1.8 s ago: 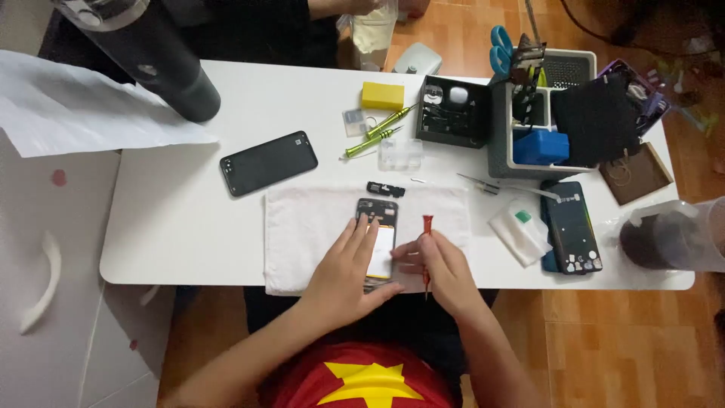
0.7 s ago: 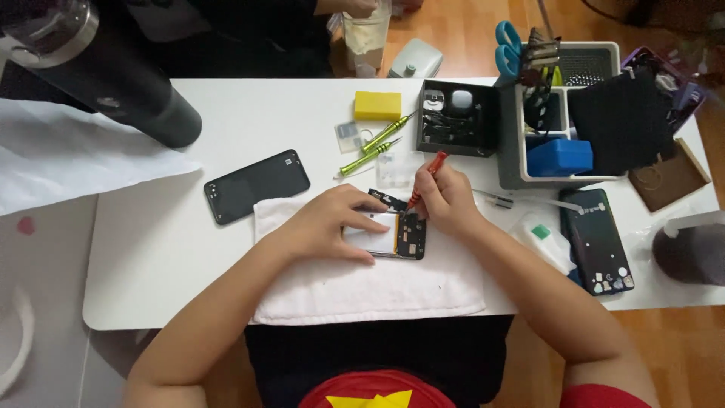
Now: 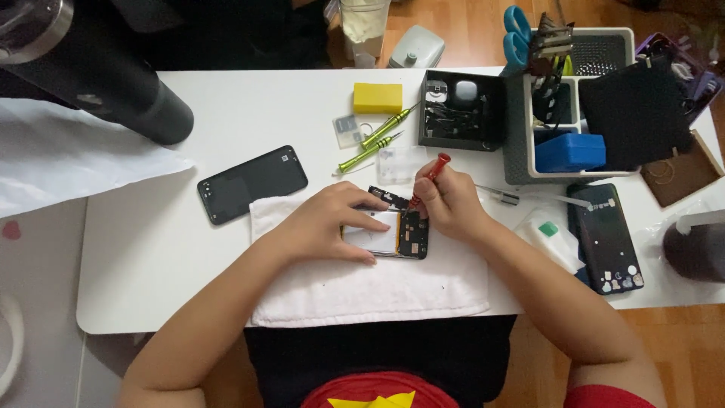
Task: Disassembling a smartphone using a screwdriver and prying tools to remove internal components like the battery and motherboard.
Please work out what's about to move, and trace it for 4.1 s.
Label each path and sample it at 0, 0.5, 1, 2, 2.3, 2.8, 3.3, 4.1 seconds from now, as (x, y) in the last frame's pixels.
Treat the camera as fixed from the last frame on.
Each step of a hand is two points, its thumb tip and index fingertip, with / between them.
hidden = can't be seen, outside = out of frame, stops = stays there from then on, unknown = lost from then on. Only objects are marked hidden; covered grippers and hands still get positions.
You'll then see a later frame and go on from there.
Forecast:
red precision screwdriver: (427, 185) (423, 197) (423, 203) (424, 204) (421, 206) stops
left hand: (379, 264)/(388, 227) (382, 260)/(389, 226) (416, 217)/(413, 210) (420, 212)/(421, 214) (425, 221)/(428, 204) (412, 211)/(422, 211) (397, 218)/(418, 208) (408, 215)/(429, 203)
right hand: (418, 180)/(416, 189) (411, 197)/(416, 198) (412, 210)/(423, 191) (410, 205)/(414, 191) (417, 192)/(416, 189) (416, 199)/(411, 178) (412, 194)/(407, 180) (426, 199)/(411, 182)

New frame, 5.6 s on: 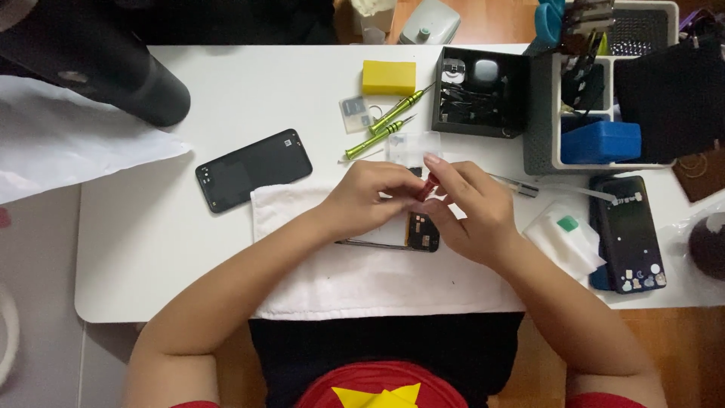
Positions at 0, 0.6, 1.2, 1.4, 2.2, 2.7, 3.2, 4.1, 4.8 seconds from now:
red precision screwdriver: (428, 188) (451, 183) (480, 165) (500, 155) (500, 156) (468, 173) (433, 188) (432, 194) (433, 204)
left hand: (417, 201)/(432, 191) (425, 201)/(434, 178) (423, 196)/(431, 173) (434, 175)/(449, 157) (437, 153)/(450, 160) (434, 153)/(445, 153) (425, 155)/(426, 164) (432, 153)/(435, 163) (410, 196)/(451, 180)
right hand: (425, 195)/(424, 155) (446, 179)/(469, 140) (487, 158)/(521, 118) (511, 149)/(554, 109) (506, 149)/(548, 109) (467, 168)/(489, 125) (436, 180)/(436, 143) (434, 187)/(432, 157) (428, 205)/(420, 186)

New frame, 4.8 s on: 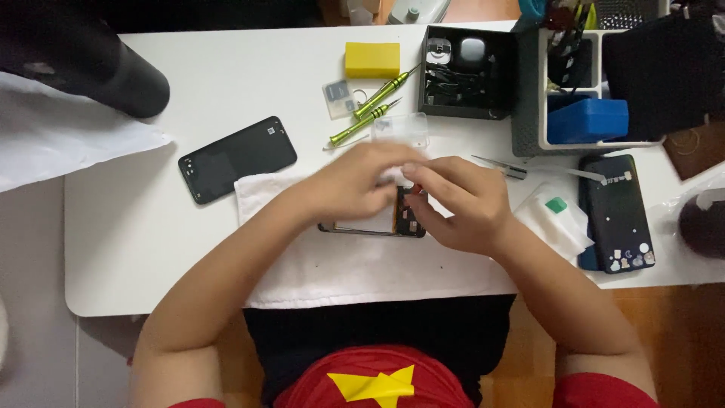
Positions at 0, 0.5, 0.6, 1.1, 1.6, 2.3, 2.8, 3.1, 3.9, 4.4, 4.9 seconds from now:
red precision screwdriver: (416, 188) (412, 196) (409, 200) (404, 200) (408, 203) (405, 202) (405, 198) stops
left hand: (395, 181)/(436, 164) (411, 211)/(414, 199) (414, 215)/(406, 202) (415, 218)/(421, 206) (409, 218)/(414, 211) (405, 212)/(410, 209) (406, 211)/(409, 202) (406, 212)/(409, 205) (402, 212)/(406, 200) (405, 209)/(417, 196) (400, 211)/(418, 199)
right hand: (412, 189)/(402, 171) (407, 198)/(399, 176) (406, 202)/(398, 183) (412, 194)/(396, 182) (413, 196)/(395, 187) (412, 192)/(395, 186) (416, 189)/(396, 182) (417, 188)/(395, 181) (421, 187)/(398, 179) (422, 185)/(400, 178) (426, 184)/(403, 175)

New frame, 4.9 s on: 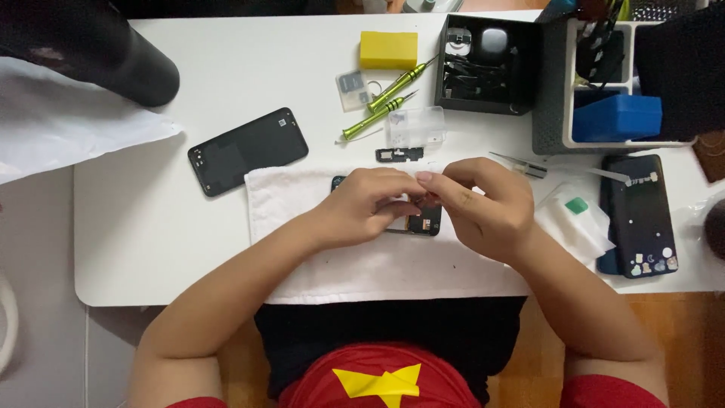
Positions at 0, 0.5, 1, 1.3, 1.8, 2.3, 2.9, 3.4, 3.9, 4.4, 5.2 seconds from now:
red precision screwdriver: (427, 196) (426, 194) (428, 193) (441, 185) (473, 142) (479, 121) (481, 120) (487, 119) (479, 139) (485, 170) (477, 185)
left hand: (415, 208)/(435, 197) (419, 207)/(430, 188) (421, 211)/(430, 188) (423, 201)/(434, 182) (412, 178)/(420, 169) (419, 145)/(438, 120) (425, 152)/(437, 133) (426, 150)/(435, 134) (402, 147)/(435, 126) (424, 240)/(418, 187) (429, 235)/(410, 183)
right hand: (444, 182)/(420, 172) (443, 180)/(419, 170) (425, 197)/(416, 170) (443, 179)/(441, 153) (492, 122)/(501, 100) (497, 106)/(505, 87) (505, 101)/(513, 80) (512, 96)/(520, 82) (496, 114)/(504, 93) (479, 126)/(474, 113) (466, 150)/(458, 144)

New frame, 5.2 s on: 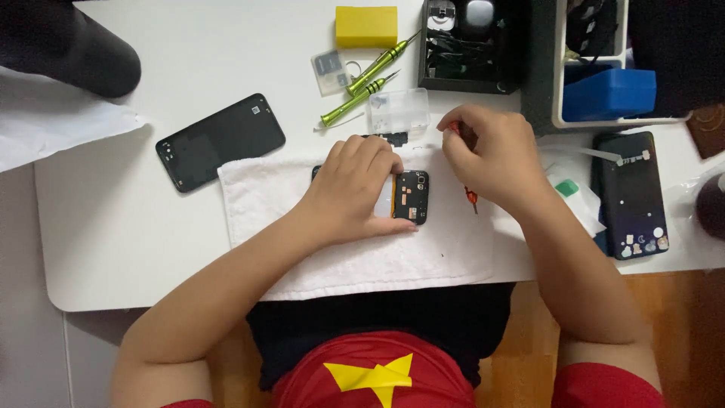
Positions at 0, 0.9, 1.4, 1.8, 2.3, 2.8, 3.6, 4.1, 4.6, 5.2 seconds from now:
red precision screwdriver: (464, 170) (458, 173) (455, 177) (455, 174) (455, 178) (449, 183) (450, 183) (443, 185) stops
black motherboard cover plate: (411, 197) (411, 197) (411, 197) (411, 197) (411, 197) (411, 197) (411, 197) (421, 195) (420, 198) (383, 160)
left hand: (415, 224)/(395, 171) (410, 228)/(392, 173) (411, 225)/(393, 176) (409, 224)/(400, 189) (393, 218)/(397, 191) (389, 216)/(395, 192) (377, 209)/(390, 206) (379, 213)/(391, 205) (423, 233)/(407, 170) (395, 190)/(383, 133)
right hand: (453, 133)/(445, 127) (444, 139)/(437, 131) (441, 142)/(434, 134) (442, 142)/(435, 133) (441, 146)/(432, 135) (437, 150)/(428, 140) (437, 149)/(428, 141) (430, 157)/(427, 140) (431, 200)/(434, 175) (426, 148)/(434, 155)

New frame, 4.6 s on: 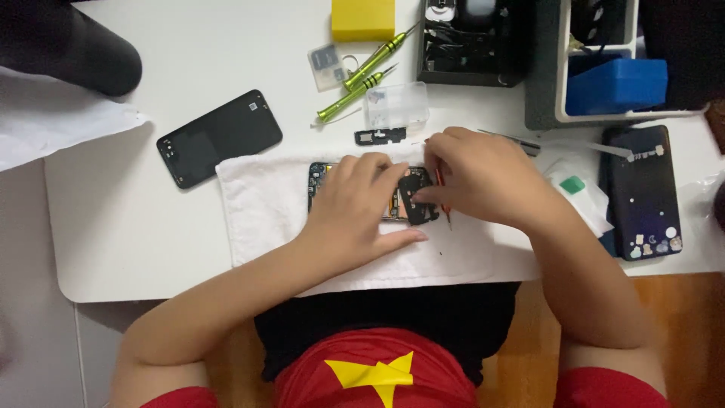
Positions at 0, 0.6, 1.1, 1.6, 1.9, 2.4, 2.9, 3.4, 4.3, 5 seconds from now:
opened smartphone with exposed battery: (368, 193) (368, 193) (368, 193) (368, 193) (368, 193) (370, 193) (371, 192) (369, 198) (371, 208) (370, 211)
black motherboard cover plate: (417, 196) (380, 157) (340, 120) (335, 120) (323, 107) stops
left hand: (419, 231)/(404, 167) (392, 187)/(380, 129) (359, 147)/(324, 98) (352, 143)/(316, 100) (341, 129)/(299, 77) (388, 226)/(381, 159) (392, 219)/(374, 164) (394, 209)/(360, 172) (361, 156)/(358, 151) (365, 156)/(363, 153)
right hand: (429, 198)/(433, 172) (423, 145)/(433, 151) (423, 151)/(420, 129) (463, 105)/(467, 108) (458, 108)/(449, 108) (462, 106)/(460, 118) (433, 160)/(455, 162) (435, 170)/(446, 164) (412, 174)/(408, 166) (406, 171)/(413, 174)

